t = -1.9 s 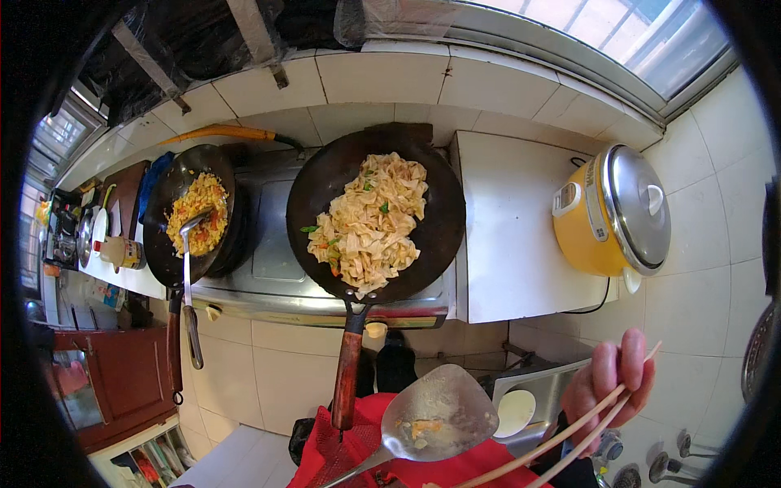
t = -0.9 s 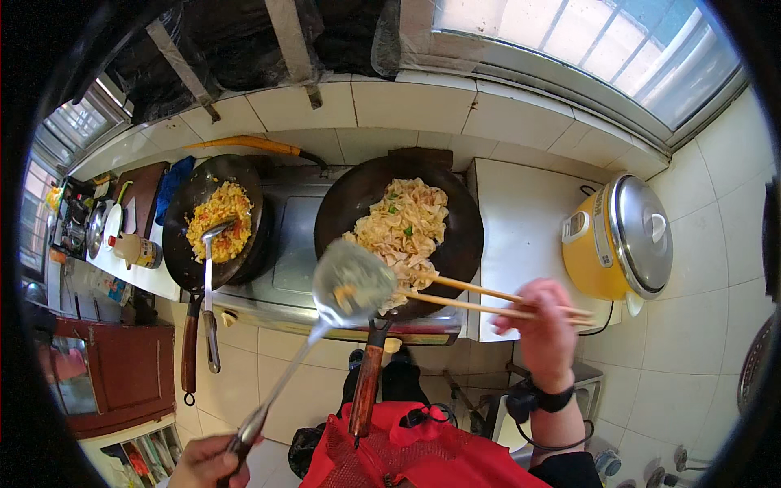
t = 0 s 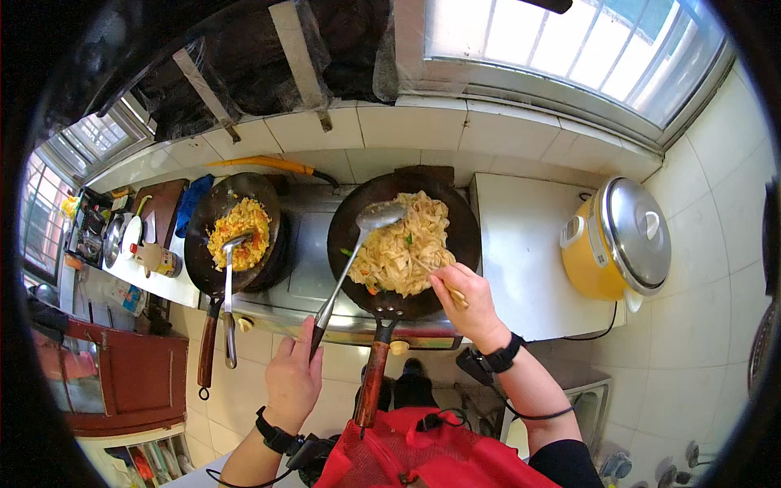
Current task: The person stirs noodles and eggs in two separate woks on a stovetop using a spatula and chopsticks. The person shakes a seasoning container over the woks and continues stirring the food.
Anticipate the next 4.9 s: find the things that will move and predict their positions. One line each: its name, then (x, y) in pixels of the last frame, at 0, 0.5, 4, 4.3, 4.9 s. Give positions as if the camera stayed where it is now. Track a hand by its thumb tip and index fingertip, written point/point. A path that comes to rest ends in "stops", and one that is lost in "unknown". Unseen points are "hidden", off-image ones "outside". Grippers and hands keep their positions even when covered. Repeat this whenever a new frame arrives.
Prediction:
metal spatula with black handle: (347, 270) (345, 283) hidden (363, 295) (363, 295)
pair of wooden chopsticks: (443, 282) (448, 257) hidden (209, 487) (439, 464)
seasoning shaker with black cap: hidden hidden hidden (132, 458) (345, 457)
left hand: (315, 353)/(304, 321) (315, 341)/(319, 339) unknown
right hand: (437, 276)/(440, 276) (452, 238)/(443, 244) (274, 285)/(268, 240) (202, 470)/(159, 443) (365, 474)/(368, 435)

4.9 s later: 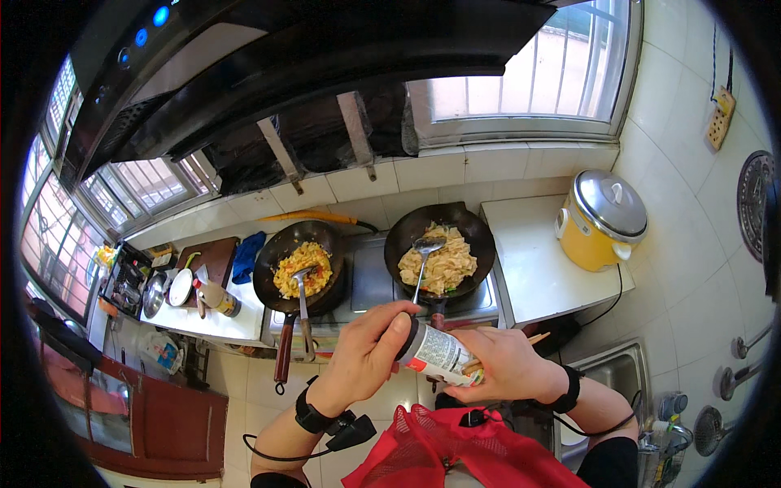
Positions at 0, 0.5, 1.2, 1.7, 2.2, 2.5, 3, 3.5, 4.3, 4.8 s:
pair of wooden chopsticks: (506, 353) (524, 334) (542, 314) (559, 321) (551, 318) (551, 318) (553, 316) (553, 315) (553, 329) (548, 337)
seasoning shaker with black cap: (437, 354) (426, 325) (408, 240) (431, 235) (425, 246) (430, 247) (435, 242) (442, 240) (433, 252) (442, 240)
left hand: (401, 319)/(411, 312) (372, 289)/(388, 284) (403, 264)/(409, 225) (420, 252)/(438, 224) (416, 260)/(434, 235) (420, 262)/(438, 235) (423, 262)/(442, 236) (430, 257)/(447, 230) (425, 268)/(440, 240) (434, 262)/(445, 231)
right hand: (451, 389)/(450, 338) (448, 370)/(439, 317) (516, 318)/(529, 291) (535, 319)/(551, 295) (530, 316)/(544, 293) (528, 316)/(542, 292) (531, 315)/(544, 292) (530, 313)/(543, 290) (531, 325)/(544, 302) (523, 335)/(536, 310)

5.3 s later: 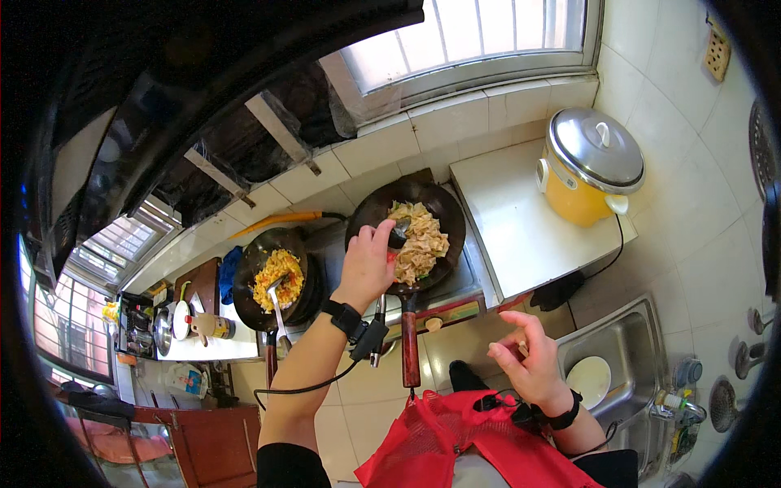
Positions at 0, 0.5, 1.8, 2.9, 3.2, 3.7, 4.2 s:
pair of wooden chopsticks: (522, 350) (506, 356) hidden (175, 419) (174, 395) (195, 363) (191, 358)
right hand: (493, 349)/(506, 317) (479, 357)/(492, 324) (238, 462)/(225, 447) (177, 429)/(173, 424) (174, 399)/(172, 394) (195, 365)/(196, 361) (199, 364)/(201, 360)

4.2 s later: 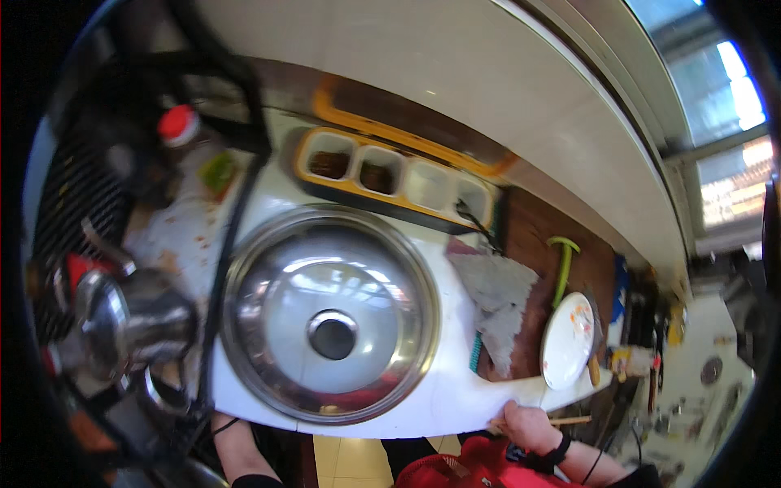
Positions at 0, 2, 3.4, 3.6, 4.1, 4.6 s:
pair of wooden chopsticks: (549, 422) hidden (363, 408) (559, 451) (680, 464) (669, 475)
small steel bowl: hidden (401, 429) (366, 480) outside (623, 318) (570, 207)
plastic bottle with red cap and yellow label: (632, 361) (649, 356) (165, 222) stops
left hand: (227, 369)/(216, 366) (415, 457)/(415, 457) outside outside (611, 354)/(610, 352) (569, 229)/(569, 216)
right hand: (493, 423)/(511, 414) (652, 362)/(654, 360) (261, 453)/(258, 440) outside/(522, 477) unknown

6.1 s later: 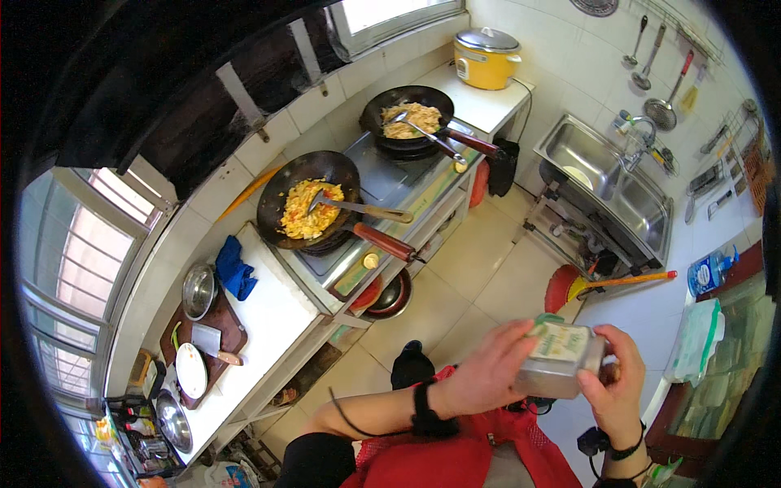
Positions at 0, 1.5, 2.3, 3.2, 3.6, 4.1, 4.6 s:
pair of wooden chopsticks: hidden hidden hidden hidden (495, 330) (577, 387) (611, 480)
clear seasoning jar: (556, 360) (251, 220) (251, 198) (242, 201) (427, 268) (649, 410) (661, 431)
round brown jar lid: (598, 362) (437, 304) (436, 311) (442, 329) (468, 308) (572, 388) (634, 408)
left hand: (529, 386)/(536, 334) (241, 256)/(232, 219) (239, 234)/(233, 197) (242, 238)/(227, 203) (385, 322)/(384, 261) (512, 384)/(552, 347) (604, 430)/(634, 396)
right hand: (580, 377)/(600, 336) (405, 317)/(422, 258) (407, 324)/(427, 267) (413, 340)/(436, 284) (443, 341)/(487, 266) (565, 383)/(582, 387) (607, 463)/(639, 474)

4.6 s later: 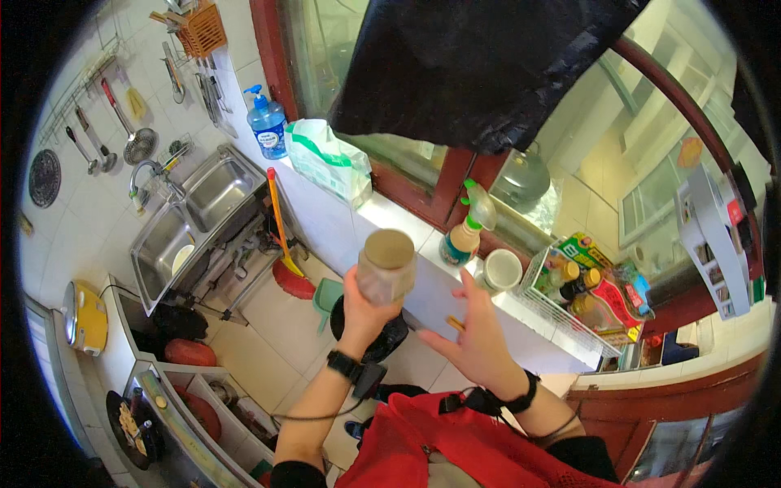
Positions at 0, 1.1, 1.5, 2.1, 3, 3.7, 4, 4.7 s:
metal spatula with black handle: (141, 427) (141, 427) (141, 427) (142, 452) (135, 457) (132, 450) (118, 456) (127, 455)
pair of wooden chopsticks: (456, 325) (227, 355) (96, 382) (107, 389) (116, 399) (114, 403) (101, 400) (107, 403)
left hand: (401, 302)/(364, 265) (288, 411)/(289, 418) (207, 421)/(213, 416) (162, 453)/(170, 461) (155, 459)/(166, 464) (151, 455)/(158, 453) (137, 464)/(143, 462) (147, 461)/(152, 457)
right hand: (426, 334)/(463, 273) (224, 363)/(222, 360) (82, 370)/(94, 374) (99, 384)/(106, 388) (110, 399)/(115, 401) (108, 403)/(114, 407) (93, 396)/(101, 404) (98, 398)/(105, 405)

